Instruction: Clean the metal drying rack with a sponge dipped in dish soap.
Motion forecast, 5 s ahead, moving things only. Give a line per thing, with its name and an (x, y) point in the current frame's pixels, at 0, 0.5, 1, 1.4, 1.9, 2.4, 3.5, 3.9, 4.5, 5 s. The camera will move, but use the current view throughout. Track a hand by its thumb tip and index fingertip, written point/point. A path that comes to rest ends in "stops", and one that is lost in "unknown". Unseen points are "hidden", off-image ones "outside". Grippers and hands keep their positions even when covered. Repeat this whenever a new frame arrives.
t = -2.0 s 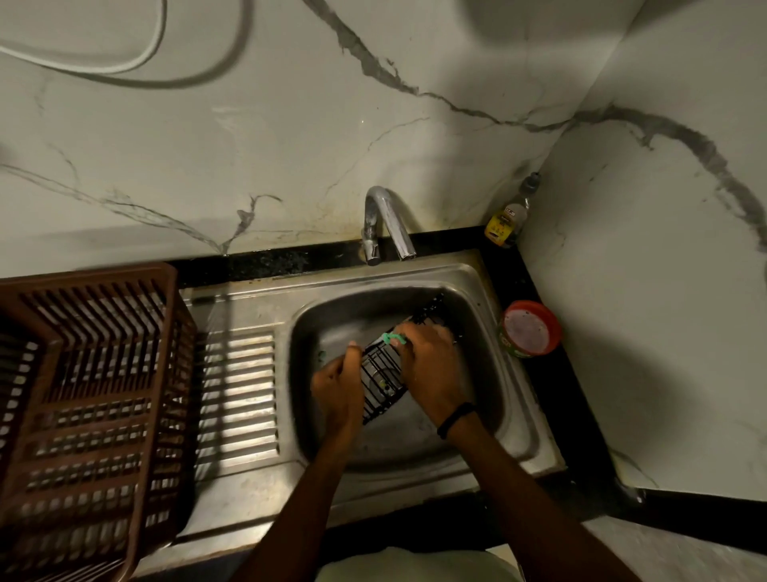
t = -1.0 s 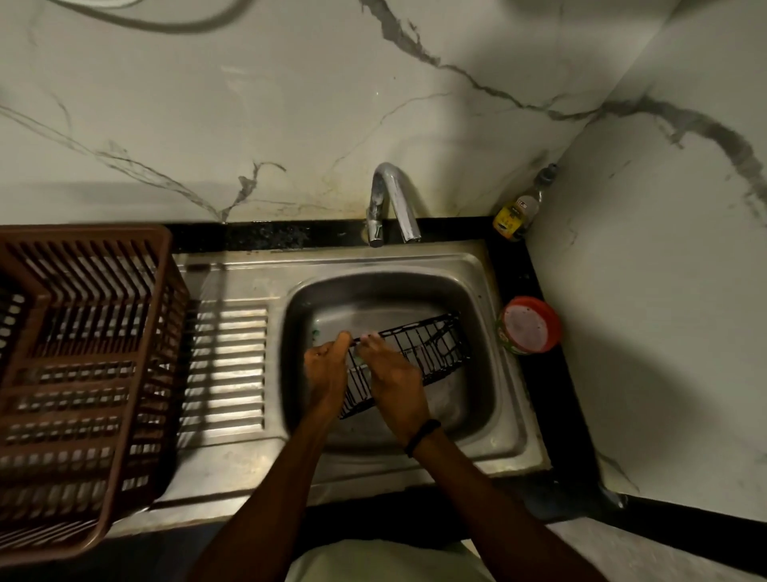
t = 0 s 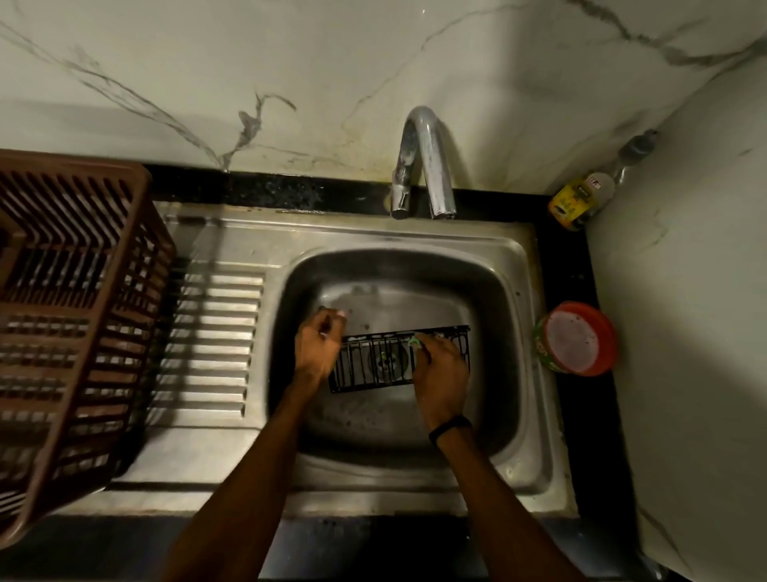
black metal wire drying rack: (398, 358) (394, 348) (392, 347) (392, 347) (396, 337) (390, 338) (388, 334) (391, 334) (412, 331) (409, 336)
small green sponge: (416, 343) (398, 335) (397, 334) (397, 337) (427, 346) (445, 328) (411, 309) (441, 297) (481, 332) (453, 319)
left hand: (351, 321)/(346, 319) (365, 387)/(356, 320) (365, 379)/(361, 315) (367, 380)/(362, 314) (369, 381)/(365, 305) (413, 368)/(407, 301) (403, 368)/(385, 314) (401, 366)/(386, 311) (403, 385)/(380, 329) (424, 382)/(377, 311)
right hand: (418, 348)/(417, 334) (395, 332)/(394, 334) (392, 338)/(388, 340) (397, 341)/(393, 344) (435, 364)/(429, 345) (446, 341)/(440, 340) (422, 315)/(417, 297) (442, 313)/(443, 296) (481, 329)/(469, 326) (458, 324)/(454, 315)

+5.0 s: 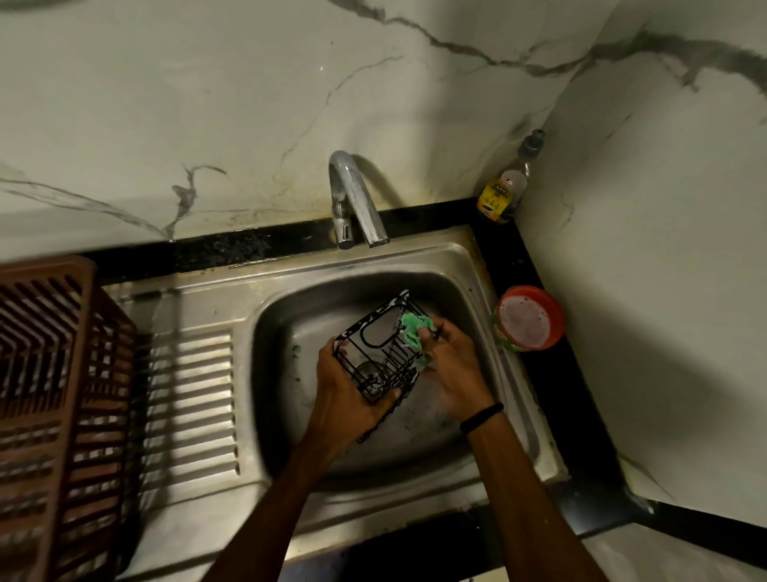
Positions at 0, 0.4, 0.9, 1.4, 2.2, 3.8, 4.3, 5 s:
black metal wire drying rack: (379, 354) (386, 362) (387, 357) (391, 364) (389, 368) (377, 362) (375, 370) (375, 370)
small green sponge: (415, 329) (403, 348) (375, 366) (411, 331) (404, 331) (370, 397) (353, 406) (365, 361)
left hand: (402, 393)/(345, 339) (398, 395)/(354, 340) (390, 409)/(358, 361) (406, 412)/(367, 366) (406, 413)/(364, 369) (370, 435)/(326, 392) (359, 443)/(325, 404) (364, 439)/(325, 392)
right hand: (420, 332)/(414, 325) (408, 348)/(408, 342) (387, 384)/(383, 362) (412, 353)/(408, 335) (417, 356)/(410, 336) (383, 391)/(379, 386) (373, 417)/(358, 404) (364, 369)/(368, 370)

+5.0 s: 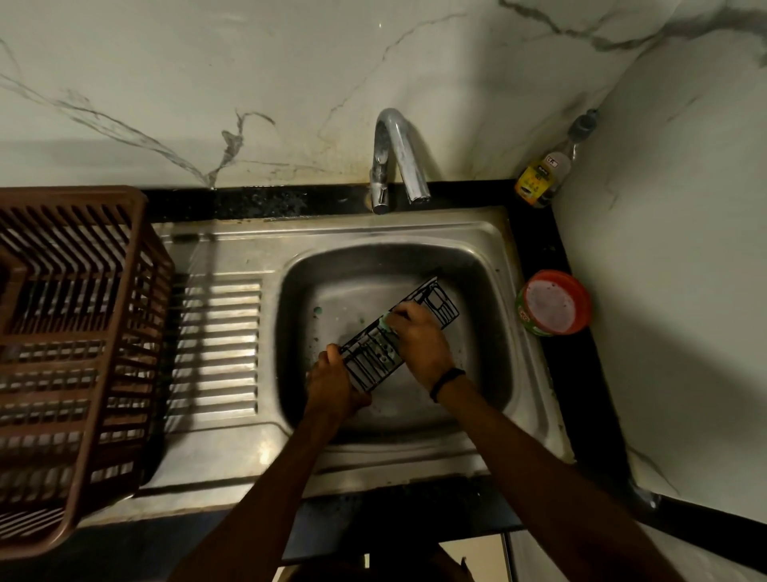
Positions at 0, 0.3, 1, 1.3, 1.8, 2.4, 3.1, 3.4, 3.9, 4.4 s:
black metal wire drying rack: (394, 336) (398, 333) (397, 325) (394, 326) (396, 324) (399, 324) (405, 329) (406, 333) (405, 320) (391, 338)
small green sponge: (387, 324) (398, 359) (418, 323) (400, 298) (439, 300) (435, 276) (422, 301) (431, 292) (396, 310) (412, 312)
left hand: (376, 399)/(343, 351) (377, 391)/(352, 327) (378, 387)/(353, 324) (376, 386)/(352, 323) (378, 386)/(354, 322) (380, 389)/(355, 324) (423, 374)/(386, 330) (420, 388)/(382, 337) (418, 373)/(374, 328) (392, 330)/(354, 316)
right hand: (385, 331)/(388, 333) (395, 366)/(393, 364) (417, 326)/(419, 330) (403, 301)/(404, 308) (442, 308)/(439, 309) (440, 280)/(436, 285) (427, 307)/(423, 304) (439, 297)/(430, 291) (409, 318)/(401, 307) (435, 339)/(417, 315)

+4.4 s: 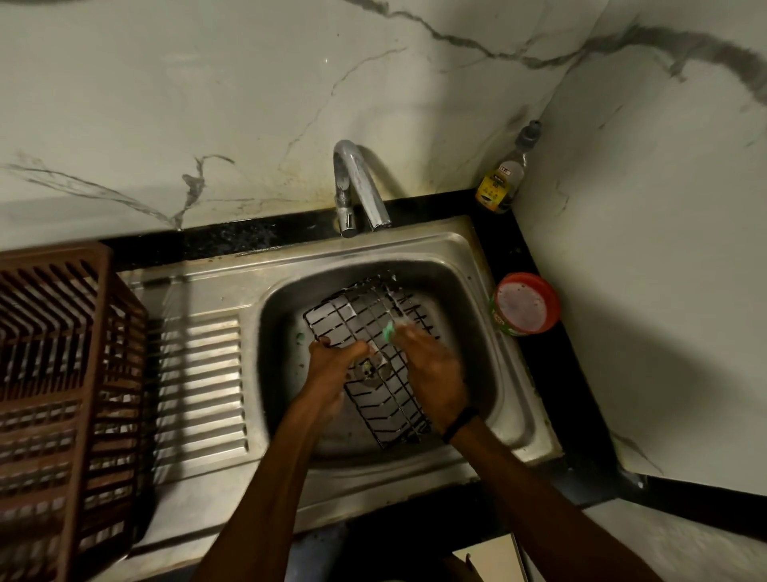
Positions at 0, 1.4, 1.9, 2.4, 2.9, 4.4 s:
black metal wire drying rack: (374, 358) (373, 360) (345, 344) (348, 344) (374, 331) (374, 364)
small green sponge: (391, 331) (403, 298) (413, 375) (431, 349) (526, 302) (527, 310)
left hand: (373, 350)/(336, 339) (368, 351)/(340, 337) (341, 339)/(310, 331) (361, 356)/(304, 326) (403, 381)/(346, 328) (403, 427)/(398, 370)
right hand: (416, 355)/(396, 333) (414, 303)/(403, 291) (425, 384)/(412, 373) (441, 353)/(436, 345) (520, 304)/(536, 295) (440, 311)/(439, 322)

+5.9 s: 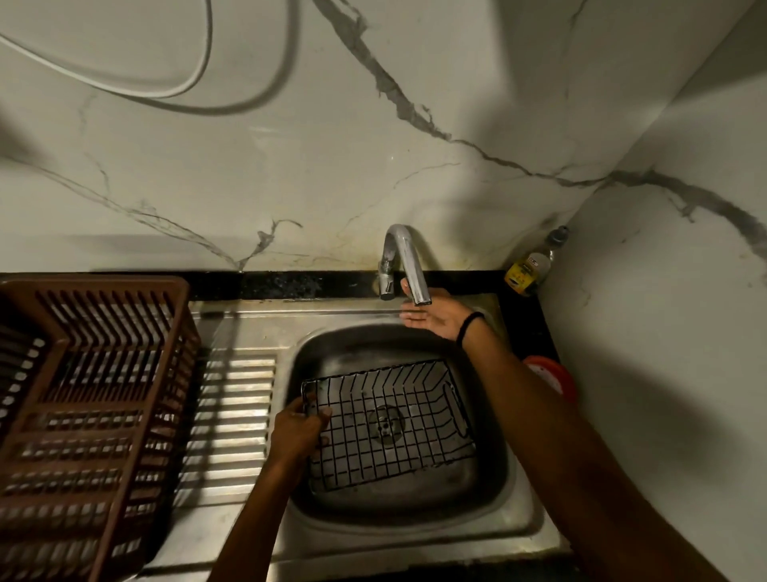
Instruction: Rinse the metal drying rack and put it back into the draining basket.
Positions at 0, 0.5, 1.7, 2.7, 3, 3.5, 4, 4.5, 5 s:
black metal wire drying rack: (387, 424) (388, 413) (385, 406) (377, 397) (376, 410) (360, 407) (360, 397) (337, 387) (360, 379)
left hand: (329, 410)/(319, 399) (330, 402)/(318, 391) (328, 399)/(317, 388) (321, 406)/(319, 401) (319, 417)/(317, 422) (307, 398)/(289, 405) (322, 373)/(285, 378) (317, 368)/(267, 371) (362, 386)/(310, 378)
right hand: (410, 298)/(404, 298) (399, 284)/(393, 288) (374, 293)/(381, 293) (415, 317)/(425, 326) (421, 339)/(416, 345) (403, 342)/(400, 337) (401, 333)/(398, 331) (398, 350)/(391, 358) (409, 336)/(399, 343)

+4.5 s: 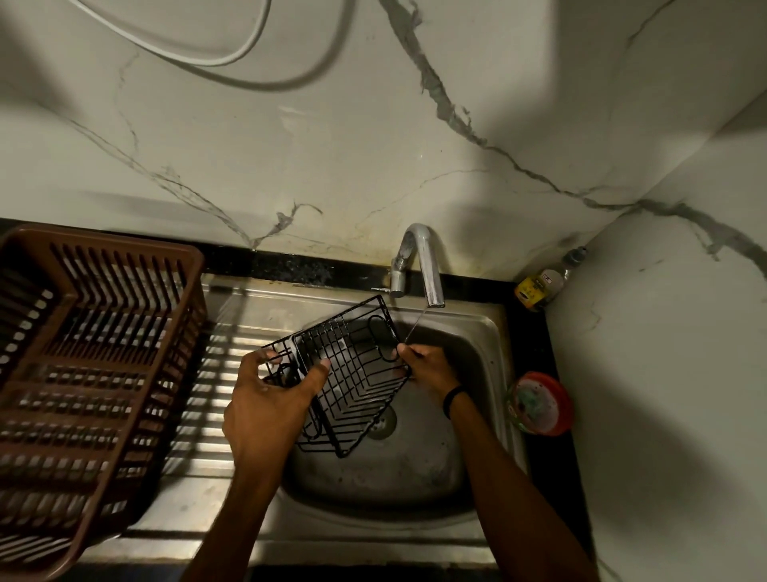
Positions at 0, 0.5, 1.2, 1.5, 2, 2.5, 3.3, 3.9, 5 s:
black metal wire drying rack: (339, 377) (362, 372) (356, 371) (361, 386) (380, 374) (361, 366) (371, 378) (370, 375) (375, 369)
left hand: (325, 356)/(274, 352) (368, 380)/(316, 366) (376, 405)/(316, 376) (389, 414)/(300, 353) (399, 364)/(354, 335) (386, 371)/(338, 328) (392, 388)/(339, 333) stops
right hand: (402, 348)/(394, 355) (414, 335)/(403, 342) (411, 340)/(398, 344) (404, 336)/(393, 339) (420, 321)/(403, 327) (409, 327)/(400, 324) (414, 329)/(410, 330) (412, 329)/(410, 329) (417, 325)/(418, 316)

